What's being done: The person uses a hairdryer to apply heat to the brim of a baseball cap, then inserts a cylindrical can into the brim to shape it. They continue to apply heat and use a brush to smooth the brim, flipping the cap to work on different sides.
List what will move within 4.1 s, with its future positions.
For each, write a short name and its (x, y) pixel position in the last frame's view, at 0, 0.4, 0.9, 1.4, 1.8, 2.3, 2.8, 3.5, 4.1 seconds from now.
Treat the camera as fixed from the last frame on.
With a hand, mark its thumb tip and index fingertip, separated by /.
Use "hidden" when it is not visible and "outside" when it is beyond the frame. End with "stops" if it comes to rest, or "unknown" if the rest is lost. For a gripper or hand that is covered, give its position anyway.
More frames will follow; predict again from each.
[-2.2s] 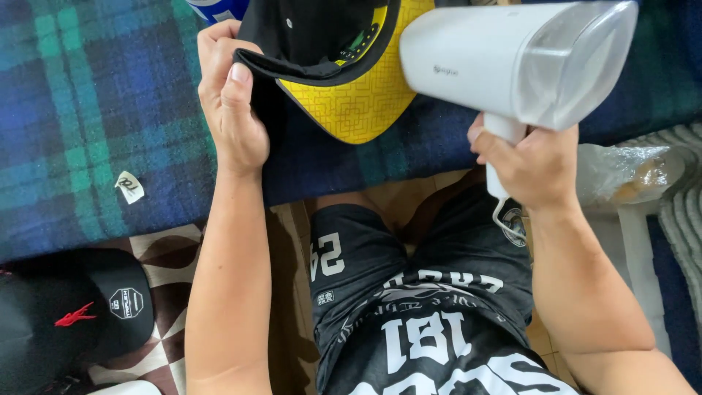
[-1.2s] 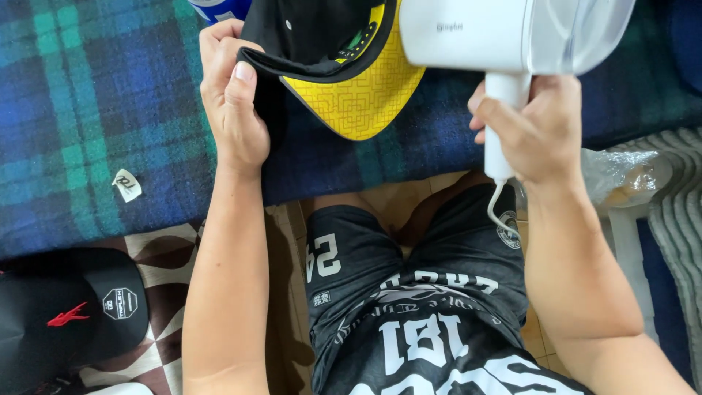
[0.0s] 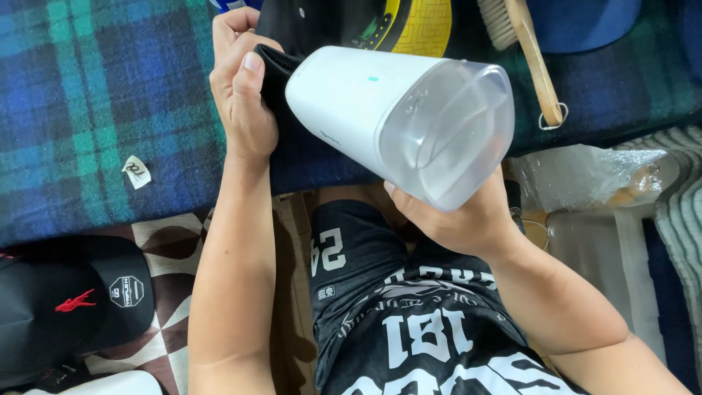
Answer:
black cap with gray and yellow brim: (346, 31) (345, 49) (343, 52) (342, 52) (348, 47) (345, 50) (346, 45) (352, 34) (345, 47)
white handheld steamer (hairdryer): (400, 118) (436, 128) (495, 78) (501, 63) (440, 124) (503, 73) (517, 2) (409, 117) (511, 13)
right hand: (392, 182)/(415, 152) (425, 187)/(447, 164) (461, 144)/(465, 132) (468, 133)/(470, 131) (427, 183)/(449, 167) (470, 140)/(472, 141) (487, 50)/(485, 51) (404, 180)/(425, 136) (477, 69)/(481, 56)

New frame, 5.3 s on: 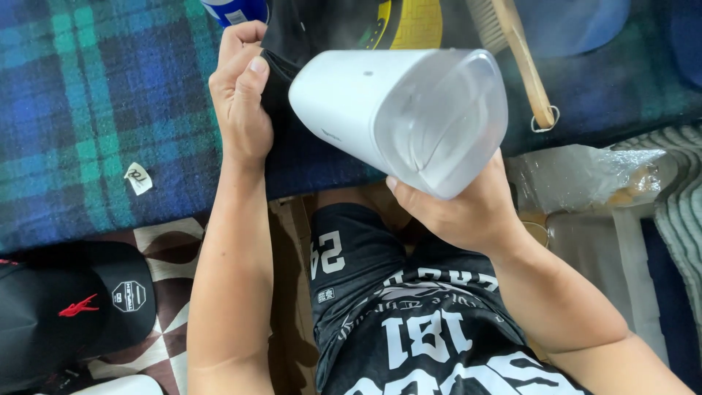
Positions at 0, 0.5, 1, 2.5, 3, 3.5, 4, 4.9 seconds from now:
black cap with gray and yellow brim: (346, 31) (341, 54) (342, 48) (361, 31) (353, 37) (344, 42) (326, 42) (332, 48)
white handheld steamer (hairdryer): (395, 115) (506, 53) outside (425, 132) (491, 121) hidden outside (659, 30)
left hand: (257, 60)/(284, 78) (256, 58)/(288, 76) (256, 54)/(285, 75) (264, 62)/(275, 91) (258, 60)/(271, 86) (247, 60)/(271, 57) (250, 69)/(269, 73) (242, 56)/(217, 30)
right hand: (394, 176)/(413, 150) (462, 128)/(468, 127) (469, 89)/(470, 80) (421, 179)/(437, 165) (446, 159)/(462, 111) (700, 116)/(657, 93) (669, 110)/(638, 97) (603, 69)/(638, 71)

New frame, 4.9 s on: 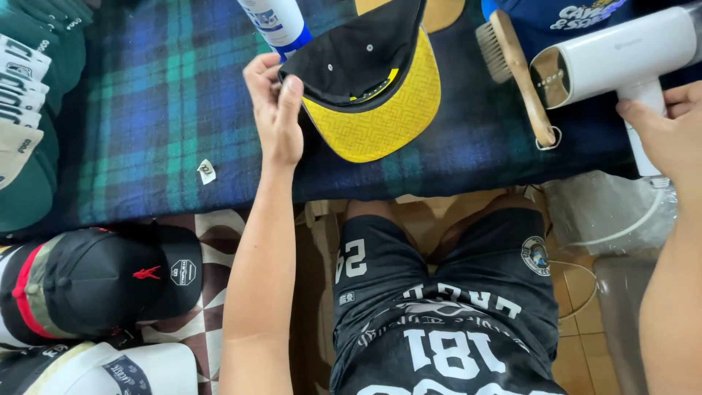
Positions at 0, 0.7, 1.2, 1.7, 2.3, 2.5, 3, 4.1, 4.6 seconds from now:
black cap with gray and yellow brim: (367, 82) (374, 88) (374, 88) (352, 86) (337, 74) (349, 71) (328, 66) (356, 52) (382, 47)
white handheld steamer (hairdryer): (627, 57) (614, 62) stops
white and blue spray can: (272, 16) (349, 66) (435, 122) (395, 93) (368, 88) (384, 75) (368, 80) (386, 136) (408, 134)

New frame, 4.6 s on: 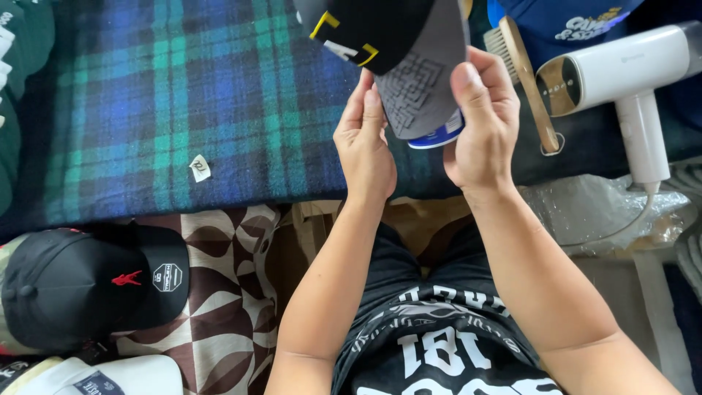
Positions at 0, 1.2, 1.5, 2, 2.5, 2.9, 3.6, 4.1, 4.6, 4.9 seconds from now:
black cap with gray and yellow brim: (384, 46) (388, 26) (372, 31) (355, 31) (354, 23) (348, 34) (340, 41) (340, 37) (334, 36) (331, 38)
white and blue spray can: (441, 132) (424, 117) (420, 121) (414, 117) (385, 114) (377, 124) (362, 99) (367, 98) (366, 92) (371, 92)
left hand: (370, 96)/(366, 72) (358, 76)/(390, 45) (354, 91)/(387, 50) (352, 87)/(382, 49) (323, 59)/(391, 23) (314, 65)/(394, 26) (306, 63)/(362, 32) (315, 60)/(357, 37) (306, 61)/(351, 33) (305, 68)/(349, 35)
right hand: (466, 72)/(452, 58) (465, 51)/(423, 56) (458, 44)/(410, 47) (460, 39)/(420, 41) (408, 84)/(390, 52) (386, 108)/(398, 80) (406, 158)/(427, 134) (410, 155)/(425, 138) (385, 150)/(428, 83) (352, 115)/(404, 47)

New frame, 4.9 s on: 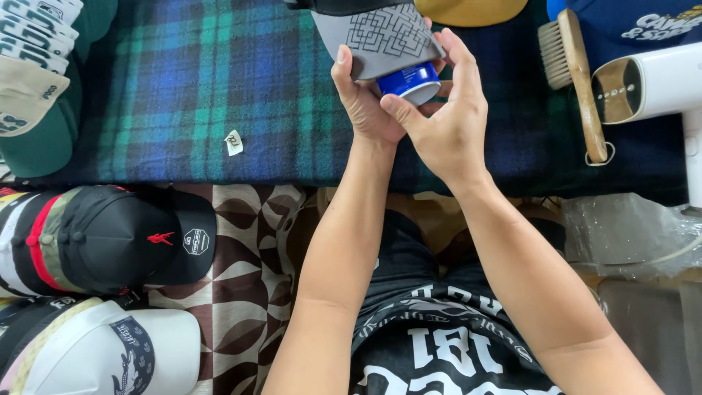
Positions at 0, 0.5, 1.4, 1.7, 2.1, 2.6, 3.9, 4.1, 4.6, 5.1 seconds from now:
black cap with gray and yellow brim: (373, 20) (387, 17) outside outside (450, 9) (448, 2) (458, 89) (455, 86) (452, 98) (452, 98)
white handheld steamer (hairdryer): (667, 82) (667, 82) (667, 82) (667, 82) (667, 82) (667, 82) (667, 82) (667, 82) (691, 97) outside
white and blue spray can: (406, 79) (431, 75) (304, 41) stops
left hand: (340, 49)/(389, 17) (362, 42)/(371, 40) (327, 20)/(346, 9) (386, 32)/(419, 8) (411, 51)/(446, 22) (374, 24)/(424, 2) (406, 53)/(418, 17) (393, 55)/(393, 17) (418, 176)/(398, 103) (428, 170)/(407, 110)
right hand: (382, 101)/(445, 33) (418, 99)/(483, 42) (512, 3)/(441, 11) (513, 28)/(486, 18) (524, 37)/(507, 26) (560, 66)/(518, 65) (470, 177)/(500, 118) (473, 168)/(505, 116) (699, 124)/outside outside

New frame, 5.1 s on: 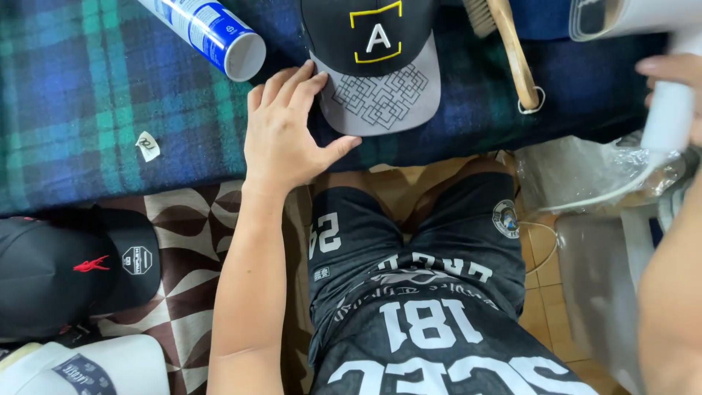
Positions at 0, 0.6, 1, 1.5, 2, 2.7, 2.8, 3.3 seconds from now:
white handheld steamer (hairdryer): (664, 22) (590, 59) (537, 38) (507, 58) (511, 62) (532, 40) (524, 54) (510, 63)
left hand: (357, 138)/(322, 76) (340, 130)/(316, 76) (344, 131)/(315, 74) stops
right hand: (641, 67)/(643, 74) (559, 134)/(576, 120) (519, 100)/(525, 62) (493, 125)/(500, 111) (501, 127)/(513, 119) (516, 99)/(541, 75) (510, 119)/(531, 93) (499, 130)/(514, 115)

